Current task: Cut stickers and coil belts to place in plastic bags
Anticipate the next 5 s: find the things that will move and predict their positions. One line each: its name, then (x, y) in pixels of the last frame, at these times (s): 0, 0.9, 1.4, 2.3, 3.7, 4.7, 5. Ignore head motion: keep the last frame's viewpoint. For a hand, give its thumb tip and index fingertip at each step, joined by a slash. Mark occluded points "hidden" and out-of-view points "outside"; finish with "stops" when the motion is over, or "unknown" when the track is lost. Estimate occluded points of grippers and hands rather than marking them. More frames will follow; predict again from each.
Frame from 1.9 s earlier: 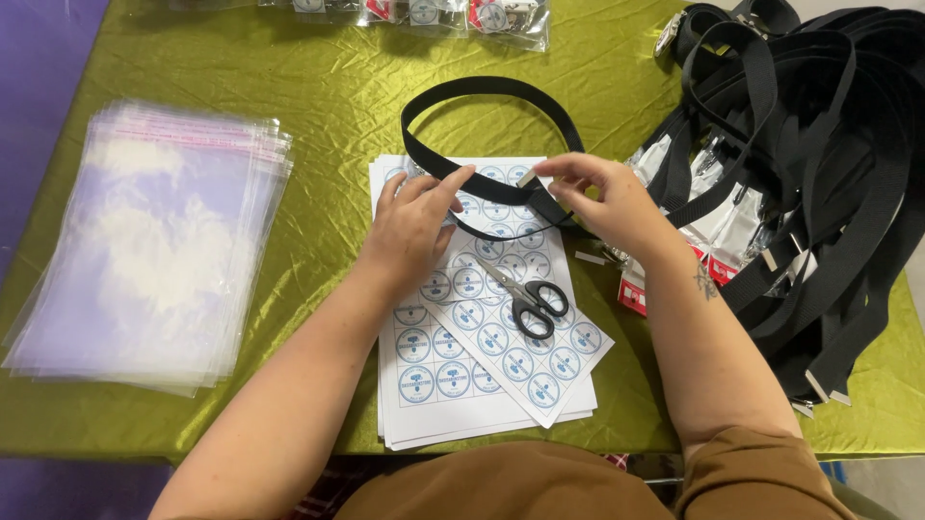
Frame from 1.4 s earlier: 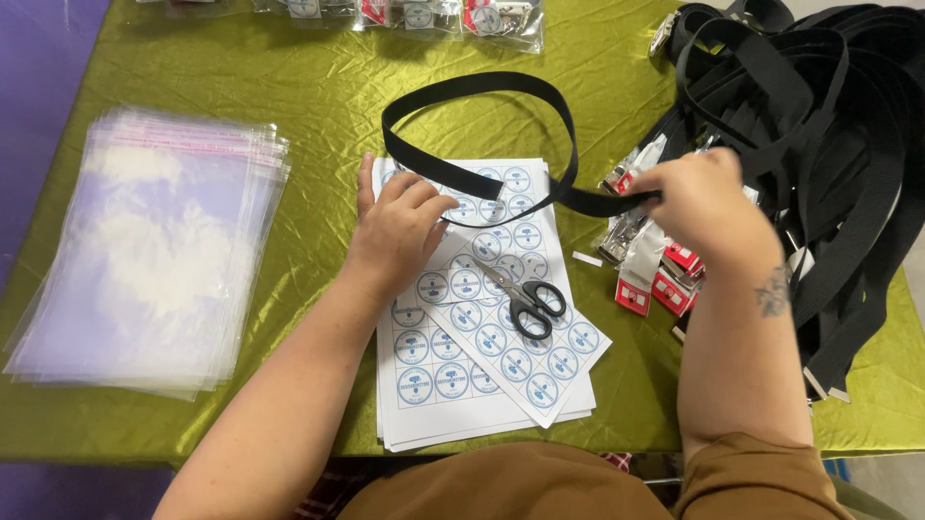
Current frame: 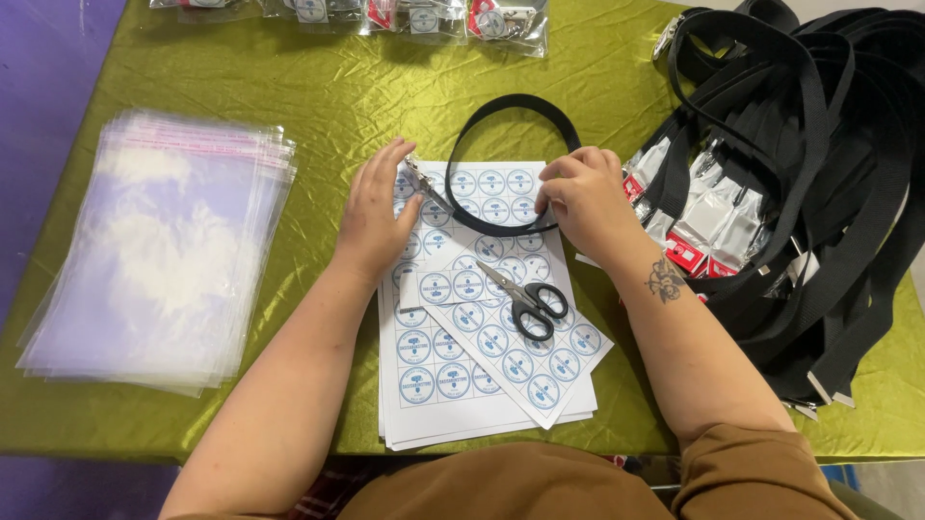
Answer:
black belt with metal buckle: (503, 170) (511, 169) (514, 173) (511, 175) (518, 183) (503, 194) (505, 194)
left hand: (416, 198)/(412, 146) (415, 187)/(416, 155) (431, 205)/(435, 195) (419, 199)/(430, 188) (425, 211)/(441, 189) (429, 219)/(440, 193) (426, 223)/(433, 184)
right hand: (545, 198)/(540, 208) (517, 211)/(505, 199) (521, 240)/(507, 232) (537, 233)/(531, 223) (570, 167)/(562, 147) (541, 237)/(534, 228) (483, 246)/(485, 204)

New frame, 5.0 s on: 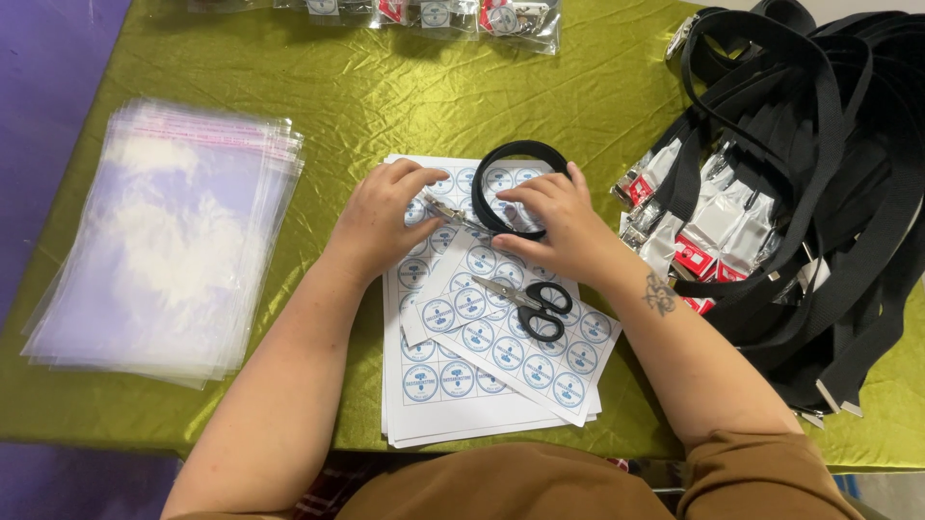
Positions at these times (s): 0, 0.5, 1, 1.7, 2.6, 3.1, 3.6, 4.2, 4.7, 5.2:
black belt with metal buckle: (517, 191) (522, 187) (514, 185) (513, 195) (493, 192) (497, 170) (501, 166) (512, 158) stops
clear plastic bag: hidden hidden hidden hidden hidden (150, 232) (142, 235) (313, 125) (316, 129) (305, 124)
left hand: (437, 218)/(445, 180) (462, 230)/(472, 214) (445, 221)/(456, 203) (418, 198)/(423, 184) (429, 191)/(419, 150) (279, 155)/(260, 141) (248, 153)/(249, 152) (398, 176)/(412, 169) (409, 206)/(399, 184) (377, 183)/(382, 182)
right hand: (494, 243)/(496, 200) (492, 222)/(485, 200) (492, 229)/(492, 210) (540, 233)/(537, 223) (492, 231)/(500, 184) (493, 213)/(517, 156) (512, 194)/(519, 159) (522, 188)/(531, 153) stops

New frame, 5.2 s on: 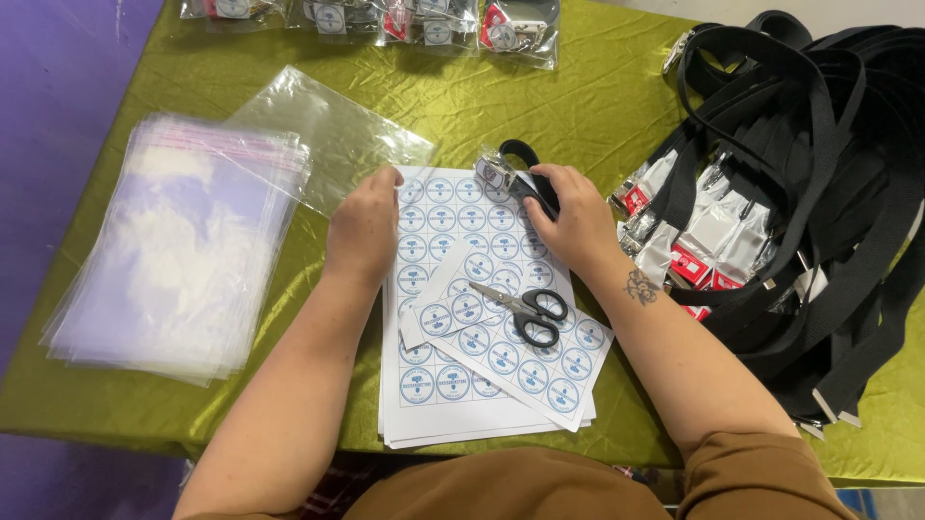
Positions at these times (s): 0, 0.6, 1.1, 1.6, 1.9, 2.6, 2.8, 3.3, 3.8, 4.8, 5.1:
black belt with metal buckle: (516, 176) (513, 176) (512, 173) (523, 168) (484, 215) (497, 203) (491, 194) (470, 204) (475, 203) (454, 181) (459, 181)
clear plastic bag: (324, 142) (307, 133) (366, 104) (379, 96) (415, 120) (396, 96) (409, 91) (351, 114) (408, 175) (421, 173) (427, 159)
left hand: (391, 197)/(395, 196) (371, 193)/(382, 175) (379, 181)/(392, 166) (397, 191)/(390, 151) (428, 210)/(422, 170) (452, 214)/(478, 190) (476, 228)/(494, 199) (330, 144)/(337, 164) (431, 184)/(447, 173) (438, 199)/(455, 171) (458, 222)/(474, 185)
right hand: (530, 202)/(534, 172) (528, 202)/(523, 169) (530, 198)/(522, 164) (530, 185)/(531, 145) (495, 223)/(487, 186) (510, 226)/(523, 168) (508, 220)/(498, 178) (494, 222)/(478, 202) (495, 228)/(507, 189) (489, 233)/(489, 227) (493, 240)/(492, 232)

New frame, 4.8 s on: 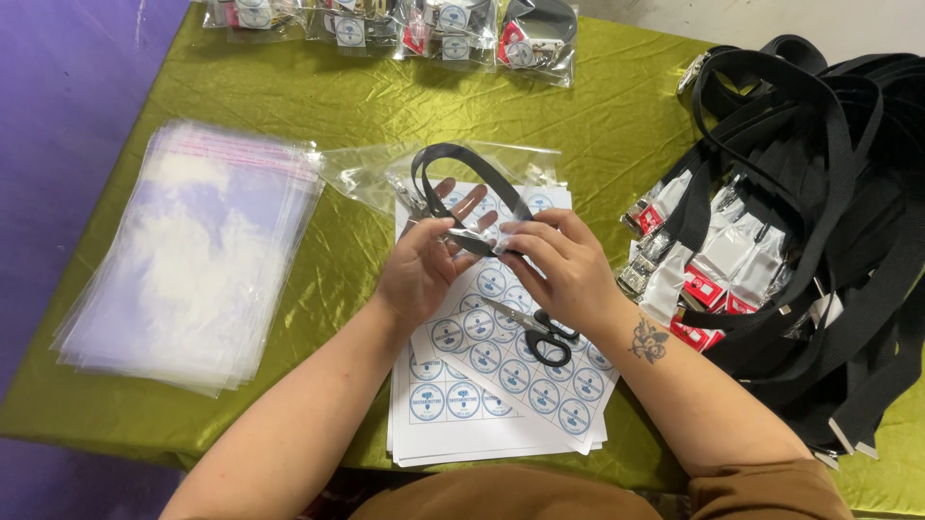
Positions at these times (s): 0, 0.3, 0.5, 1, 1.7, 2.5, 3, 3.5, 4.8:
clear plastic bag: (434, 191) (440, 177) (435, 174) (445, 163) (445, 198) (448, 177) (436, 174) (441, 171) (448, 182)
left hand: (449, 216)/(466, 188) (468, 239)/(485, 202) (425, 191)/(468, 180) (479, 256)/(479, 176) (365, 180)/(409, 175) (414, 189)/(429, 159) (394, 183)/(413, 158) (402, 186)/(419, 161) (405, 192)/(421, 166)
right hand: (499, 252)/(500, 246) (503, 259)/(502, 251) (498, 251)/(496, 246) (512, 247)/(499, 236) (495, 260)/(493, 243) (489, 259)/(484, 228) (504, 244)/(503, 218) (502, 240)/(506, 230) (511, 230)/(520, 202)

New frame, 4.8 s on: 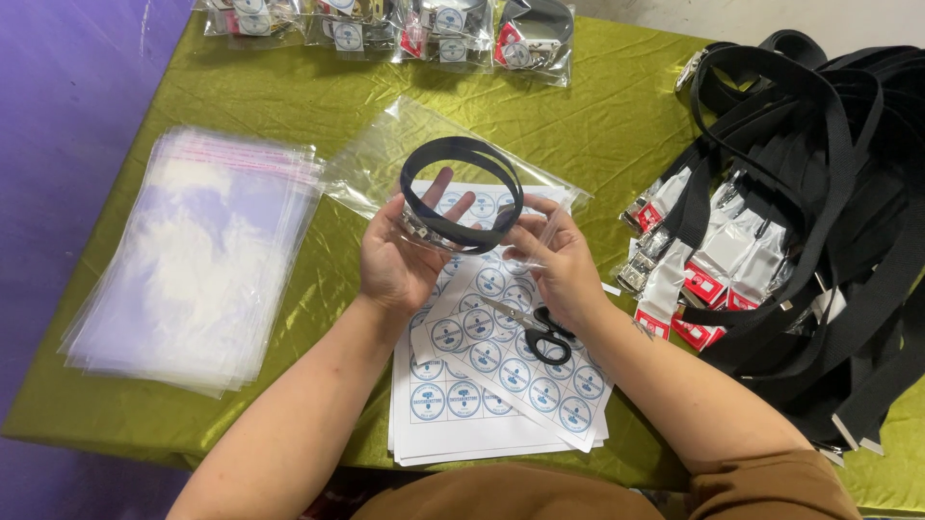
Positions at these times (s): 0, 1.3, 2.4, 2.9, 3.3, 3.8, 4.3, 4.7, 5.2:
black belt with metal buckle: (460, 195) (476, 205) (463, 202) (457, 201) (474, 192) (475, 211) (480, 207) (477, 207) (475, 221)
clear plastic bag: (445, 185) (450, 183) (444, 191) (448, 198) (483, 208) (491, 233) (502, 225) (498, 225) (504, 232)
left hand: (403, 196)/(418, 169) (422, 209)/(427, 169) (447, 213)/(447, 188) (434, 202)/(443, 184) (477, 234)/(480, 193) (443, 209)/(480, 218) (443, 206)/(444, 228) (418, 195)/(428, 179) (427, 206)/(432, 178)
right hand: (509, 232)/(518, 204) (519, 228)/(521, 228) (513, 230)/(513, 196) (490, 268)/(485, 233) (494, 255)/(493, 231) (494, 258)/(486, 241) (504, 255)/(499, 232) (494, 255)/(492, 233) (493, 266)/(499, 259)

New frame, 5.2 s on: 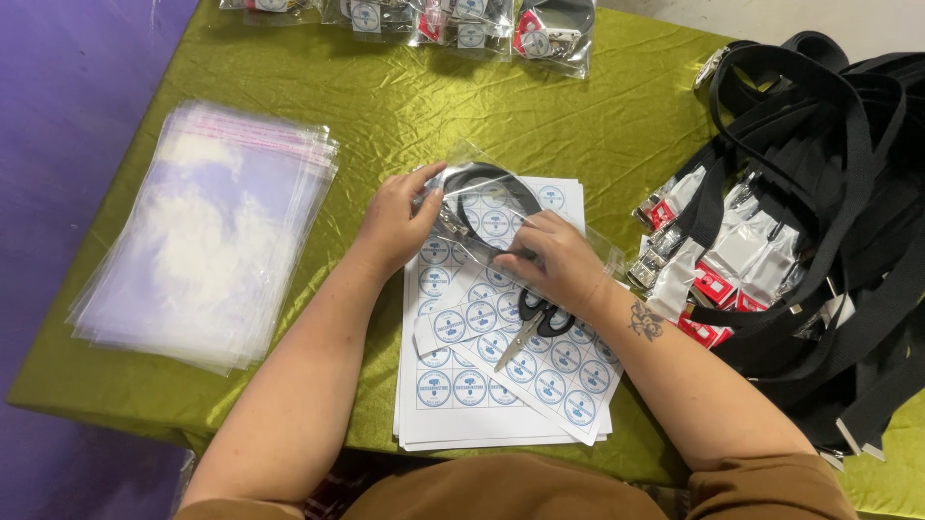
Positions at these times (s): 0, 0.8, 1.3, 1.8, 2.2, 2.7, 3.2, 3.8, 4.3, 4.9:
black belt with metal buckle: (486, 211) (487, 210) (491, 213) (491, 211) (484, 213) (483, 209) (482, 209) (480, 203) (453, 170) (476, 205)
clear plastic bag: (515, 224) (517, 227) (519, 229) (523, 225) (519, 228) (521, 228) (521, 226) (517, 218) (498, 182) (505, 231)
left hand: (438, 194)/(444, 165) (442, 192)/(456, 169) (440, 186)/(449, 165) (433, 204)/(449, 160) (452, 201)/(445, 158) (416, 223)/(404, 227) (438, 243)/(414, 161) (464, 252)/(447, 164) (396, 146)/(396, 140) (431, 175)/(442, 165)
right hand: (501, 257)/(507, 251) (500, 255)/(504, 247) (500, 259)/(504, 251) (503, 261)/(511, 211) (512, 269)/(522, 205) (522, 256)/(528, 192) (514, 259)/(533, 211) (513, 249)/(525, 203) (628, 175)/(589, 168) (502, 252)/(488, 227)

